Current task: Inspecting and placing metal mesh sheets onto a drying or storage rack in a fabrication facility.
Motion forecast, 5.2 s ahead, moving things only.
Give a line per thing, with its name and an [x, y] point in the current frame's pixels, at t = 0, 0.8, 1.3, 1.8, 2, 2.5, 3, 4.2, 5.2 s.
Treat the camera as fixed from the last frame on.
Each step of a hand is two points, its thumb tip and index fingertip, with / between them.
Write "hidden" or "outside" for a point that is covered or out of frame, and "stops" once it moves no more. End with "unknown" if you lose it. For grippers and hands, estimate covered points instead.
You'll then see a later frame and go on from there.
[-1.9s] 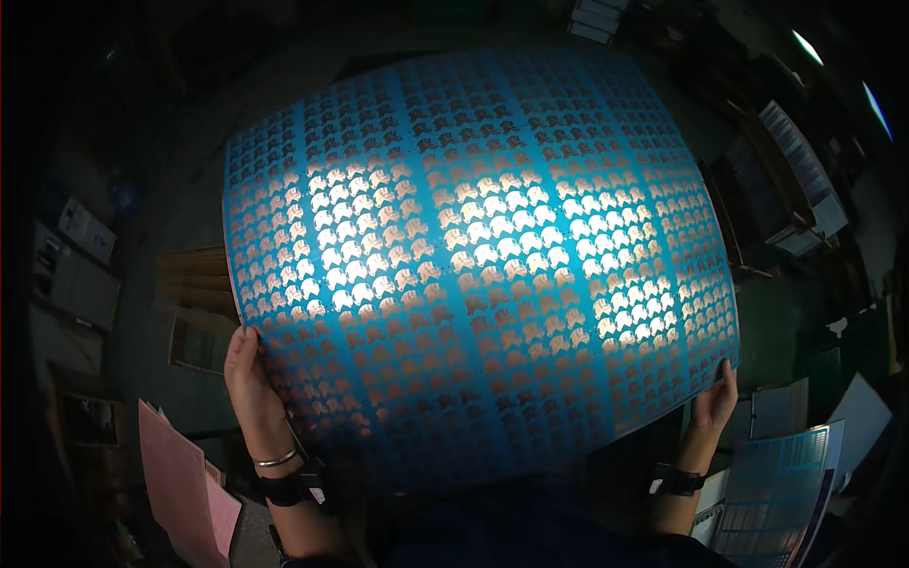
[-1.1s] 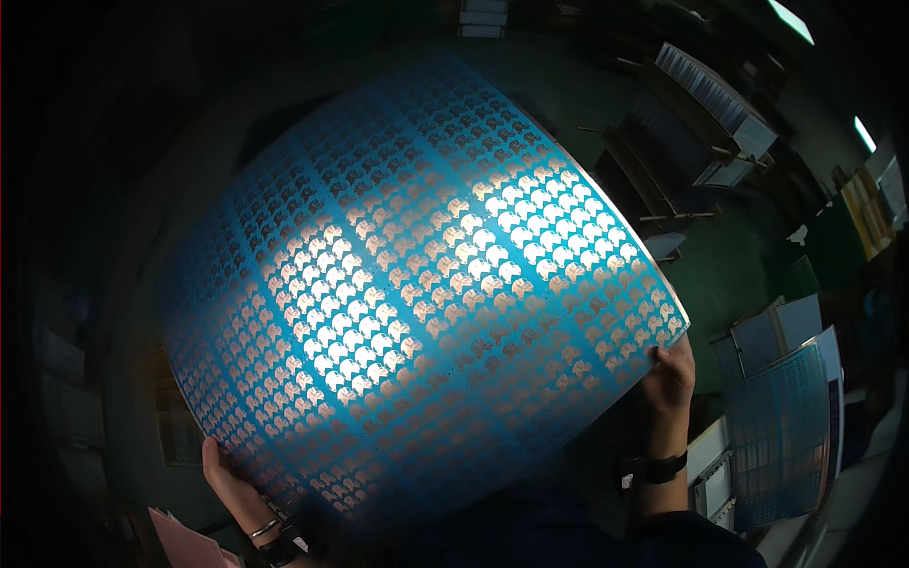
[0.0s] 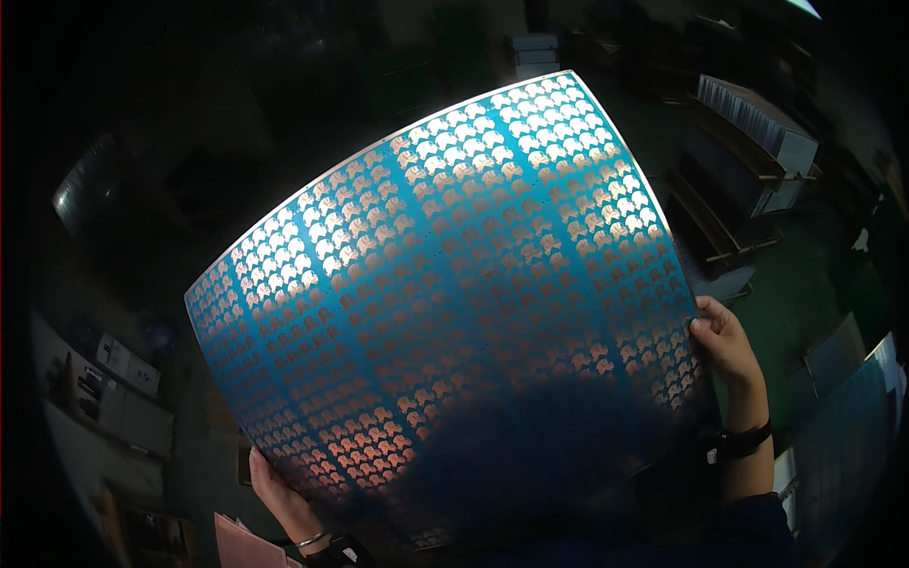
blue sheet with copper pattern: [454, 312] [489, 360] [482, 319] [472, 317] [490, 317] [506, 342] [478, 324] [542, 262] [585, 176]
left hand: [252, 454]/[261, 436] [249, 393]/[257, 377] [292, 409]/[319, 372] [325, 428]/[339, 420] [330, 433]/[344, 431] [324, 450]/[333, 441] [312, 454]/[324, 449] [401, 438]/[409, 433] [540, 335]/[543, 315]
right hand: [692, 316]/[683, 309] [683, 221]/[676, 231] [660, 301]/[641, 284] [681, 364]/[674, 334] [703, 376]/[697, 339] [688, 402]/[675, 356] [705, 401]/[677, 383] [704, 373]/[695, 373] [794, 321]/[787, 294]

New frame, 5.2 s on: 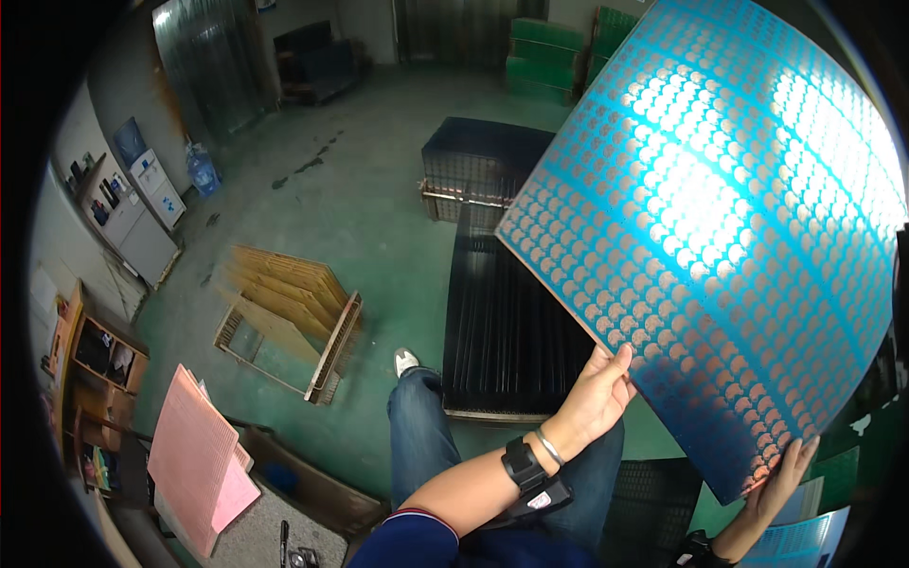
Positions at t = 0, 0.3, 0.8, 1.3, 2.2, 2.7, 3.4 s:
blue sheet with copper pattern: [717, 234] [721, 274] [617, 300] [573, 303] [569, 278] [564, 285] hidden
left hand: [625, 346]/[633, 330] [606, 369]/[609, 365] [554, 407]/[568, 422] [534, 411]/[545, 435] [514, 364]/[516, 341] unknown
right hand: [801, 441]/[804, 419] [777, 467]/[787, 433] [648, 423]/[650, 395] [600, 383]/[608, 344] [588, 352]/[599, 306] [579, 356]/[590, 308] [530, 355]/[528, 322]

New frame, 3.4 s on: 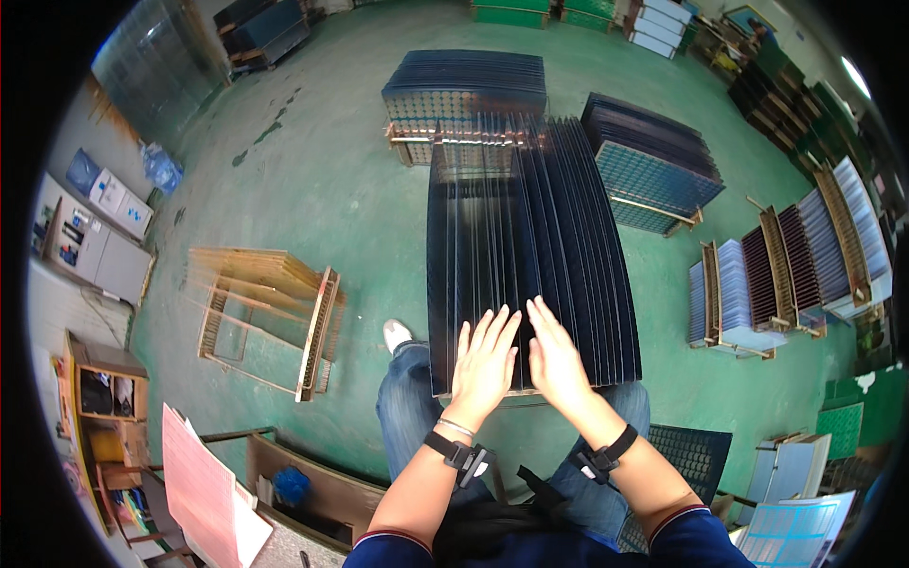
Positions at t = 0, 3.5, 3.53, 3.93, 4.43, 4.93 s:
blue sheet with copper pattern: hidden [624, 279] [625, 281] [597, 287] [649, 137] [651, 387]
left hand: [512, 350]/[516, 317] [295, 364]/[315, 344] [293, 362]/[310, 345] [280, 362]/[291, 344] [218, 355]/[225, 324] [348, 344]/[384, 289]
right hand: [539, 343]/[534, 304] [776, 438]/[779, 402] [775, 440]/[777, 405] [787, 419]/[774, 391] [827, 325]/[825, 312] [802, 381]/[800, 359]

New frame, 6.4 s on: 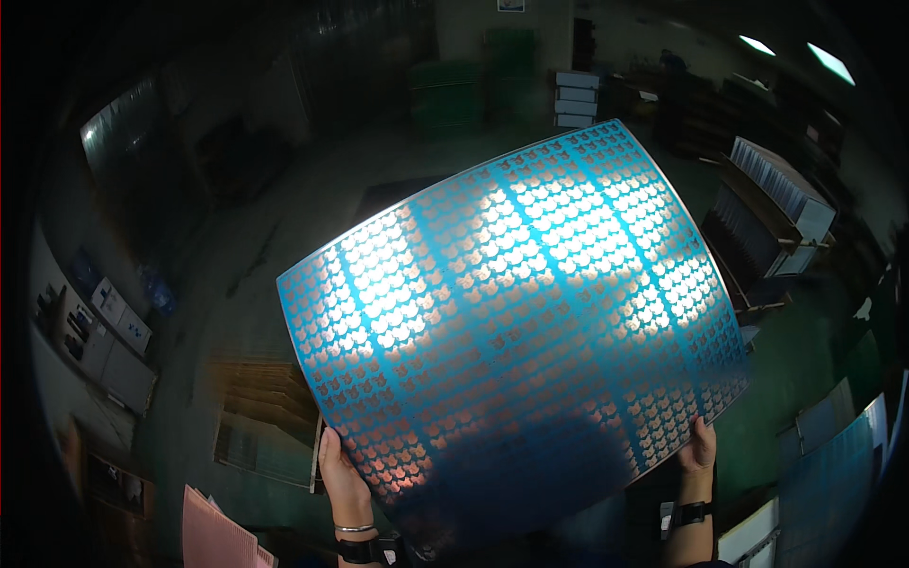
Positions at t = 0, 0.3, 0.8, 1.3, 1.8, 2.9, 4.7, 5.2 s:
blue sheet with copper pattern: [518, 334] [526, 325] [525, 361] [573, 323] [623, 272] [498, 324] hidden hidden
blue sheet with copper pattern: hidden hidden hidden hidden hidden hidden [482, 320] [662, 274]
left hand: [329, 427]/[343, 412] [312, 444]/[324, 437] [318, 455]/[339, 443] [344, 421]/[355, 429] [519, 374]/[531, 375] [519, 451]/[533, 459] [465, 412]/[463, 392] [437, 382]/[439, 368]
right hand: [702, 416]/[695, 407] [680, 436]/[682, 403] [660, 452]/[653, 418] [654, 453]/[646, 407] [722, 442]/[738, 401] [542, 327]/[534, 276] [536, 340]/[531, 330] [785, 395]/[785, 367]

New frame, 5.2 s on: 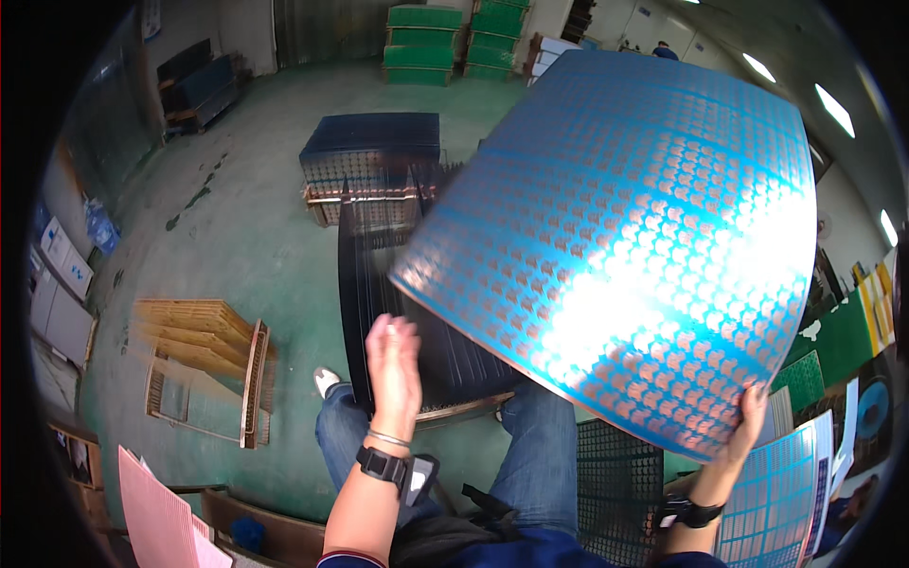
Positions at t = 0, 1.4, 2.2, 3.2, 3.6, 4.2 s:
blue sheet with copper pattern: [639, 248] [529, 328] [552, 377] [558, 323] [548, 278] [543, 231]
left hand: [387, 330]/[389, 315] [277, 359]/[287, 359] [259, 301]/[276, 275] [405, 318]/[401, 288] [414, 362]/[392, 319] [347, 387]/[323, 347]
right hand: [748, 390]/[748, 364] [730, 397]/[725, 371] [744, 272]/[735, 261] [737, 353]/[726, 339] [714, 361]/[703, 350] [694, 374]/[686, 349]

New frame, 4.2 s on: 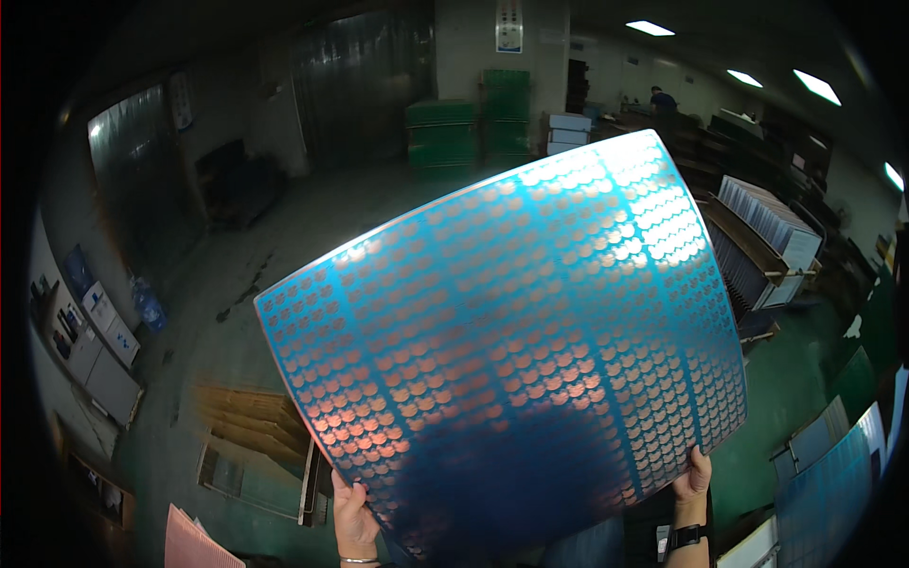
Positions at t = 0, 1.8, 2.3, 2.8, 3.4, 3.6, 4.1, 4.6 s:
blue sheet with copper pattern: [518, 348] [611, 323] [526, 368] [494, 367] [482, 364] hidden hidden hidden
blue sheet with copper pattern: hidden hidden hidden hidden hidden hidden [463, 381] [513, 349]
left hand: [362, 482]/[346, 452] [526, 439]/[529, 442] [522, 483]/[528, 488] [515, 493]/[530, 499] [464, 446]/[456, 421] [465, 452]/[455, 423] [454, 453]/[447, 423] [452, 449]/[442, 427]
right hand: [696, 446]/[690, 421] [679, 476]/[701, 422] [583, 460]/[586, 417] [544, 407]/[538, 366] [496, 416]/[492, 384] [479, 431]/[470, 403] [475, 442]/[479, 421] [622, 367]/[614, 345]

